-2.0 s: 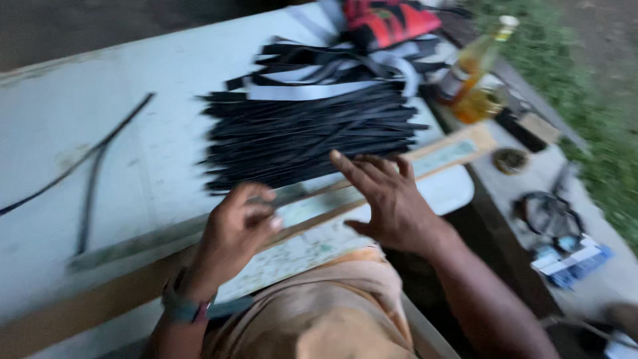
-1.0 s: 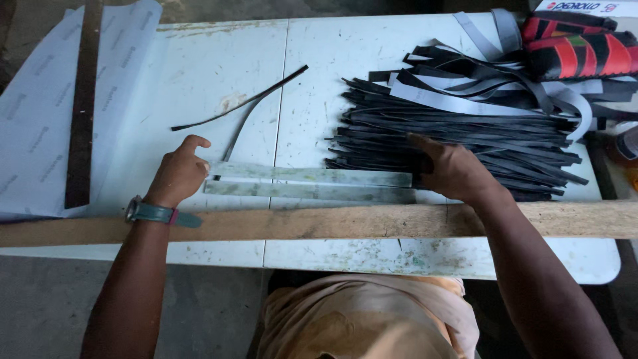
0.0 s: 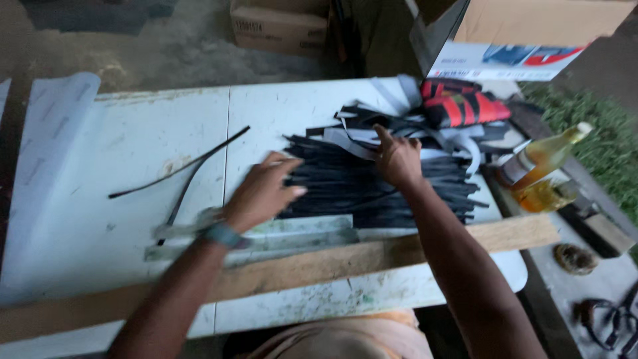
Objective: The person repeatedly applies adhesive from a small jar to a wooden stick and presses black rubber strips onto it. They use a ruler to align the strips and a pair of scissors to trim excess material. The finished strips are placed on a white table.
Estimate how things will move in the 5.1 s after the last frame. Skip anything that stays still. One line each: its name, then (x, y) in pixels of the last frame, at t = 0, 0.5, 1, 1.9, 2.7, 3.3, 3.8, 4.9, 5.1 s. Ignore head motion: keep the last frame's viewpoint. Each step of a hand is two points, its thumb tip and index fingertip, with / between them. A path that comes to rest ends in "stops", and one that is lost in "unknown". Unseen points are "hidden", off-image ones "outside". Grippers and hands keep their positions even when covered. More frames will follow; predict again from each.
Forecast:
grey rubber strip: (384, 153) (432, 179) (451, 233) (444, 244) (428, 254) (429, 247) (425, 246) (469, 241) (463, 241)
left hand: (297, 194)/(295, 165) (414, 180)/(404, 172) (386, 230)/(379, 218) (357, 260)/(345, 246) (343, 263)/(337, 250) (339, 258)/(335, 251) (334, 257)/(330, 254) (363, 251)/(358, 248) (362, 252)/(356, 252)
right hand: (377, 154)/(375, 124) (445, 192)/(454, 128) (585, 251)/(579, 216) (554, 229)/(594, 196) (532, 214)/(546, 195) (568, 285)/(569, 225) (536, 281)/(539, 227) (391, 318)/(380, 259) (406, 316)/(390, 286)

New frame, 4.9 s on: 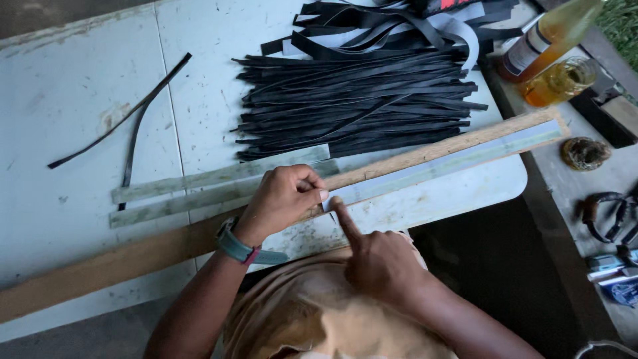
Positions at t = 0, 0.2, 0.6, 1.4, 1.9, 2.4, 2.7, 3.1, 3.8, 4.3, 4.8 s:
grey rubber strip: (444, 166) (435, 167) (406, 175) (408, 171) (405, 172) (408, 176) (399, 186) (394, 188) (404, 170) (412, 168) (410, 171)
left hand: (325, 192)/(320, 190) (324, 194)/(318, 194) (308, 199)/(306, 191) (313, 197)/(308, 192) (308, 197)/(305, 190) (306, 201)/(304, 188) (304, 212)/(302, 192) (302, 210)/(296, 194) (304, 197)/(301, 183) (310, 195)/(306, 179) (311, 199)/(303, 180)
right hand: (360, 259)/(345, 198) (376, 256)/(358, 226) (537, 162)/(533, 129) (482, 195)/(487, 187) (530, 165)/(532, 128) (538, 110)/(548, 74) (540, 111)/(540, 83) (528, 119)/(536, 99) (518, 194)/(514, 126) (446, 223)/(459, 225) (451, 207)/(467, 154)

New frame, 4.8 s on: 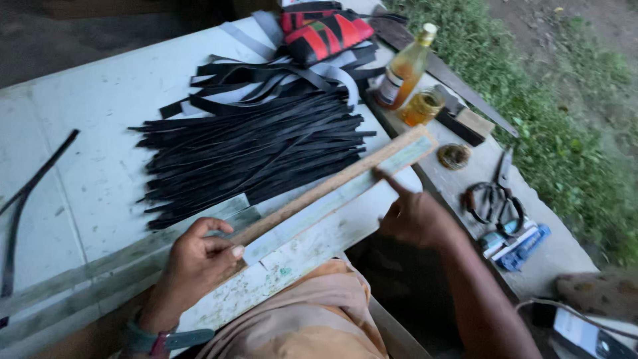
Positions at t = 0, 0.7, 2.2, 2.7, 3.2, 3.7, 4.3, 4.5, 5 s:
left hand: (243, 249)/(233, 232) (240, 248)/(237, 229) (235, 254)/(221, 231) (217, 255)/(209, 239) (216, 261)/(212, 247) (280, 220)/(294, 216) (233, 210)/(227, 214) (237, 202)/(227, 208) (217, 231)/(215, 231)
right hand: (375, 226)/(378, 175) (419, 138)/(429, 117) (298, 312)/(276, 234) (282, 313)/(262, 239) (283, 308)/(262, 255) (378, 232)/(392, 194) (427, 136)/(425, 106) (427, 138)/(425, 114) (439, 185)/(430, 140)

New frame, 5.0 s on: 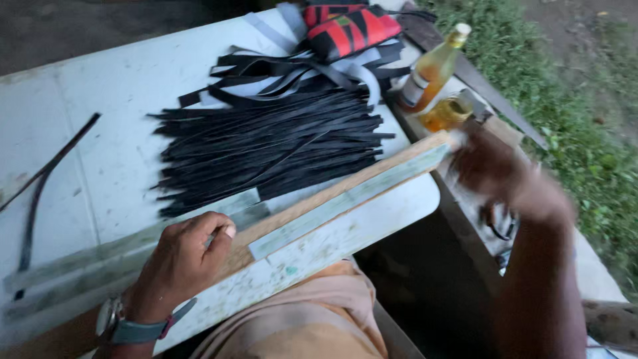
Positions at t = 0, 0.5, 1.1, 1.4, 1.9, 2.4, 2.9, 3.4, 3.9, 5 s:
grey rubber strip: (351, 200) (351, 200) (351, 200) (351, 200) (344, 204) (346, 198) (344, 200) (348, 199) (342, 197) (337, 199)
left hand: (229, 229)/(227, 229) (191, 255)/(184, 260) (202, 273)/(194, 266) (223, 272)/(220, 265) (250, 267)/(244, 256) (247, 256)/(245, 250) (248, 255)/(244, 250) (251, 252)/(232, 230) (243, 249)/(230, 228) (235, 253)/(226, 237)
right hand: (458, 191)/(450, 145) (317, 295)/(284, 230) (291, 303)/(269, 257) (309, 292)/(283, 258) (364, 247)/(357, 208) (462, 135)/(473, 115) (447, 130)/(453, 104) (365, 256)/(361, 239) (433, 191)/(435, 150) (468, 166)/(466, 138)

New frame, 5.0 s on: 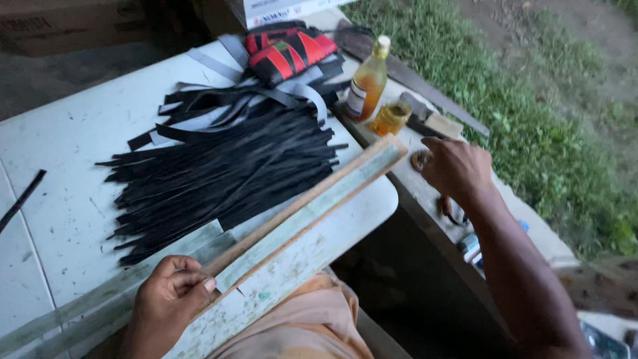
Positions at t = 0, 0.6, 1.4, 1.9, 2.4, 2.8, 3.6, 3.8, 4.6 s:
grey rubber strip: (311, 212) (198, 240) (117, 272) (124, 268) stops
grey rubber strip: (311, 94) (311, 94) (311, 94) (311, 94) (337, 107) (373, 133) (326, 213) stops
left hand: (211, 282)/(201, 267) (136, 268)/(118, 251) outside outside (228, 191)/(227, 172) (373, 151)/(357, 138) (258, 258)/(248, 254) (254, 261)/(242, 248) (249, 267)/(241, 246)
right hand: (426, 164)/(420, 137) (283, 218)/(230, 169) (234, 210)/(201, 180) (288, 177)/(274, 144) (341, 117)/(356, 76) (393, 135)/(397, 73) (409, 152)/(424, 117) (420, 136)/(436, 100) (434, 124)/(403, 116)

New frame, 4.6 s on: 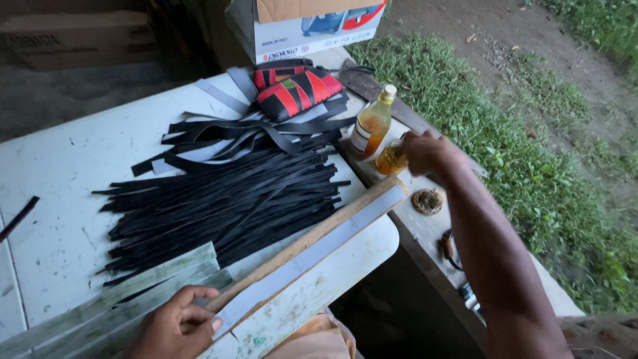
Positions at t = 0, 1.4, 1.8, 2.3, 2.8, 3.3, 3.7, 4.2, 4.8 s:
grey rubber strip: (311, 255) (298, 269) (299, 274) (291, 284) (288, 277) (300, 272) (305, 281) (316, 277) (263, 270)
black-handled scissors: (451, 247) (451, 247) (451, 247) (451, 247) (451, 247) (451, 247) (486, 259) (523, 261) (548, 283)
left hand: (223, 319)/(215, 292) (191, 333)/(180, 311) (192, 335)/(183, 314) (188, 342)/(178, 325) (180, 334)/(188, 323) (185, 324)/(182, 316) (184, 307)/(181, 304) (259, 320)/(251, 321) (256, 276)/(250, 259)
right hand: (424, 168)/(394, 156) (342, 319)/(328, 239) outside/(256, 288) outside/(236, 326) (393, 275)/(394, 256) (466, 259)/(511, 219) (477, 275)/(523, 241) (489, 281)/(523, 261) (490, 282)/(494, 257)

